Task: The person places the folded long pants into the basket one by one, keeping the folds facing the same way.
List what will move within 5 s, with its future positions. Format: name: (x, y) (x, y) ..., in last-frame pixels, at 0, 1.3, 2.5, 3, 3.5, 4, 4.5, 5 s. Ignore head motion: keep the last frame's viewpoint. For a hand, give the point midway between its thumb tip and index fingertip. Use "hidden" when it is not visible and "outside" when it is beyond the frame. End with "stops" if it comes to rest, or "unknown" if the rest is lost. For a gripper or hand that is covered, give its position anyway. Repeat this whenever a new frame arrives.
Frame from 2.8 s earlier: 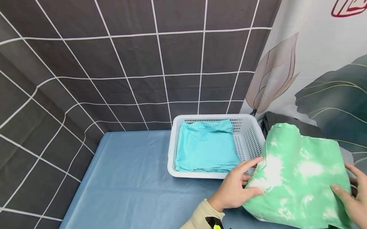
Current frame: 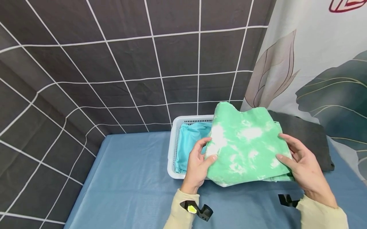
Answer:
green tie-dye folded pants: (248, 146) (240, 144) (238, 145) (236, 145) (234, 145) (232, 146) stops
left hand: (217, 148) (217, 154) (229, 156) (225, 158) (223, 158) (221, 160) stops
right hand: (280, 145) (267, 144) (257, 150) (256, 151) (254, 153) (250, 154) (246, 154) (245, 155)

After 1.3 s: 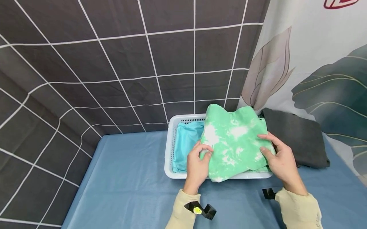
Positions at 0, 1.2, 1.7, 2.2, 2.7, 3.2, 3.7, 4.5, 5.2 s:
green tie-dye folded pants: (236, 142) (234, 143) (233, 143) stops
left hand: (214, 153) (225, 155) (222, 157) (220, 157) (218, 159) (216, 160) (218, 160) (217, 154) (216, 152)
right hand: (264, 142) (254, 148) (253, 150) (251, 152) (247, 152) (243, 152) (242, 153) (240, 151) (246, 141)

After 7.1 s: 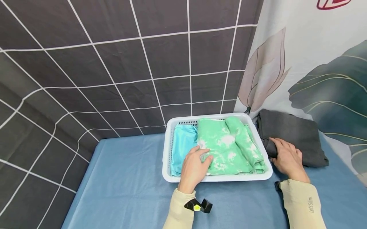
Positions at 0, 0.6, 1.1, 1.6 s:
dark gray folded pants: (291, 138) (291, 138) (293, 142) (296, 150)
right hand: (276, 149) (279, 149) (282, 154) (287, 164)

